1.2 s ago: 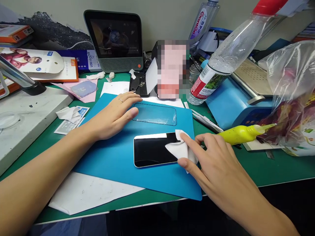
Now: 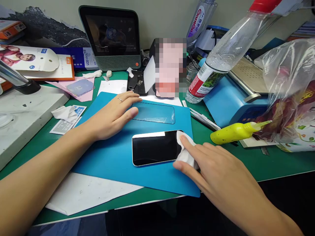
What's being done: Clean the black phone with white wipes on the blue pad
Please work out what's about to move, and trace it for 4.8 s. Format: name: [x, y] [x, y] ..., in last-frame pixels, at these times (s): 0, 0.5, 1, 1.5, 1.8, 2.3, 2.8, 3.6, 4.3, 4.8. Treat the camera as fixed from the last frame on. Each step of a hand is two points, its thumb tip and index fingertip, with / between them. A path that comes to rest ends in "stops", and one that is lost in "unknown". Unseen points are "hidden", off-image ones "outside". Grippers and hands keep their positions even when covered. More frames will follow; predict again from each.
white cleaning wipe: [186, 150] [187, 152] [183, 146] [147, 142] [142, 153] [175, 153] [148, 143] [191, 160] [172, 157] [142, 148]
left hand: [138, 109]/[144, 101] [138, 108]/[143, 101] [136, 107]/[143, 101] [134, 103]/[142, 102] [132, 102]/[141, 101] [133, 103]/[143, 102] [131, 102]/[141, 103] [136, 108]/[143, 101] [138, 110]/[144, 105] [135, 108]/[142, 103]
right hand: [178, 162]/[180, 134] [177, 164]/[179, 136] [161, 183]/[171, 139] [116, 214]/[130, 140] [109, 224]/[123, 152] [174, 190]/[169, 147] [128, 200]/[136, 137] [189, 187]/[178, 151] [168, 183]/[154, 156] [114, 210]/[123, 145]

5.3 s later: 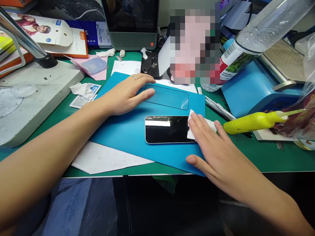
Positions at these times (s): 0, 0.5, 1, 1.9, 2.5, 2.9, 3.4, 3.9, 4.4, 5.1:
white cleaning wipe: [200, 127] [195, 127] [163, 125] [168, 139] [199, 131] [184, 123] [156, 135] [186, 144] [194, 138] [162, 124]
left hand: [154, 91]/[157, 84] [154, 91]/[157, 84] [153, 91]/[155, 60] [151, 89]/[156, 65] [152, 89]/[156, 68] [154, 90]/[159, 68] [152, 90]/[156, 74] [152, 90]/[157, 80] stops
right hand: [183, 156]/[186, 118] [179, 155]/[185, 116] [128, 174]/[148, 117] [142, 199]/[150, 134] [179, 163]/[186, 122] [152, 154]/[169, 115] [114, 188]/[139, 129] [159, 187]/[171, 136] [178, 173]/[184, 128] [132, 166]/[148, 117]

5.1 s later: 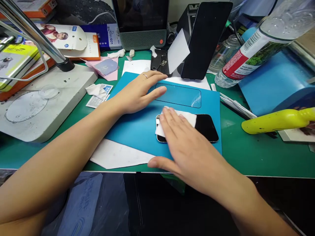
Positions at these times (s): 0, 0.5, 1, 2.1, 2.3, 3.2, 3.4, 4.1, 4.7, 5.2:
white cleaning wipe: [176, 123] [185, 140] [207, 122] [197, 140] [215, 139] [172, 138] [182, 136] [168, 126] [136, 138] [145, 139]
left hand: [165, 89]/[169, 77] [164, 85]/[167, 77] [164, 89]/[168, 74] [165, 89]/[168, 75] [165, 91]/[168, 76] [165, 97]/[167, 75] [167, 98]/[169, 74] [166, 102]/[173, 81] [164, 102]/[173, 79] [167, 101]/[175, 79]
right hand: [146, 164]/[160, 116] [164, 188]/[167, 137] [190, 154]/[197, 113] [179, 190]/[178, 135] [198, 178]/[198, 131] [163, 163]/[153, 136] [176, 162]/[161, 149] [147, 164]/[140, 147] [135, 152]/[133, 147] [201, 73]/[211, 55]

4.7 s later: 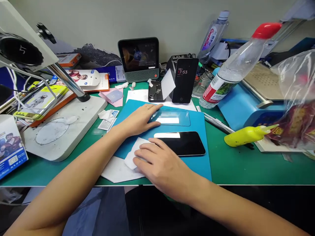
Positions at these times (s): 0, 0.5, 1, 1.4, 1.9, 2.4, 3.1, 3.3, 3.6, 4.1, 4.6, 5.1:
white cleaning wipe: [137, 154] [145, 155] [145, 155] [145, 155] [145, 155] [145, 155] [145, 155] [145, 155] [145, 155] [142, 147] [140, 156] hidden
clear glass screen protector: [171, 117] [171, 117] [171, 117] [171, 117] [171, 117] [172, 120] [170, 119] [160, 120] [155, 118] [176, 120] [182, 127] [185, 145]
left hand: [159, 123]/[164, 106] [161, 123]/[165, 106] [161, 123]/[164, 106] [162, 123]/[167, 105] [160, 126]/[171, 106] [166, 130]/[173, 107] [174, 139]/[178, 97] [180, 153]/[187, 101] [171, 130]/[172, 98] [171, 133]/[175, 107] [175, 142]/[178, 115] [185, 160]/[174, 139]
right hand: [137, 165]/[135, 162] [182, 103]/[189, 90] [183, 100]/[187, 95] [188, 95]/[196, 87] [194, 113]/[192, 105] [194, 114]/[193, 113] [192, 111]/[195, 115] [178, 116]/[181, 124] [161, 176]/[155, 160] [110, 203]/[127, 152] [160, 214]/[155, 178] [197, 159]/[199, 126]

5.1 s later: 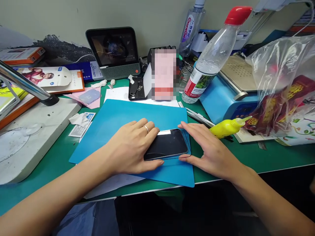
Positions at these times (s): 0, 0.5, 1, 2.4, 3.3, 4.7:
clear glass screen protector: [166, 144] [167, 143] [165, 144] [164, 144] [164, 144] [156, 134]
left hand: [164, 161]/[154, 139] [166, 159]/[156, 137] [165, 162]/[160, 134] [163, 163]/[159, 133] [163, 162]/[158, 133] [139, 145]/[146, 122]
right hand: [178, 157]/[178, 123] [183, 152]/[180, 123] [183, 153]/[178, 124] [181, 154]/[176, 126] [179, 152]/[175, 126] [169, 143]/[161, 118]

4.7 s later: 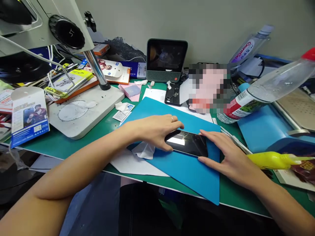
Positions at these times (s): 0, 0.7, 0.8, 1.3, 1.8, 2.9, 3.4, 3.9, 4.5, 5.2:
white cleaning wipe: [144, 151] [175, 125] [189, 119] [189, 124] [188, 129] [158, 128] [159, 132] [160, 136] [172, 141] [176, 138]
left hand: [172, 147]/[182, 128] [174, 120]/[173, 121] [183, 117]/[185, 118] [183, 120]/[194, 119] [192, 129]/[189, 128] [163, 128]/[161, 129] [167, 134]/[163, 133] [166, 135]/[165, 130] [182, 140]/[178, 134] [187, 140]/[180, 130]
right hand: [200, 155]/[198, 130] [205, 133]/[197, 118] [205, 130]/[198, 115] [197, 134]/[194, 136] [193, 134]/[191, 133] [203, 133]/[200, 135] [203, 133]/[199, 136] [204, 134]/[201, 137] [219, 124]/[206, 125] [241, 125]/[216, 129]

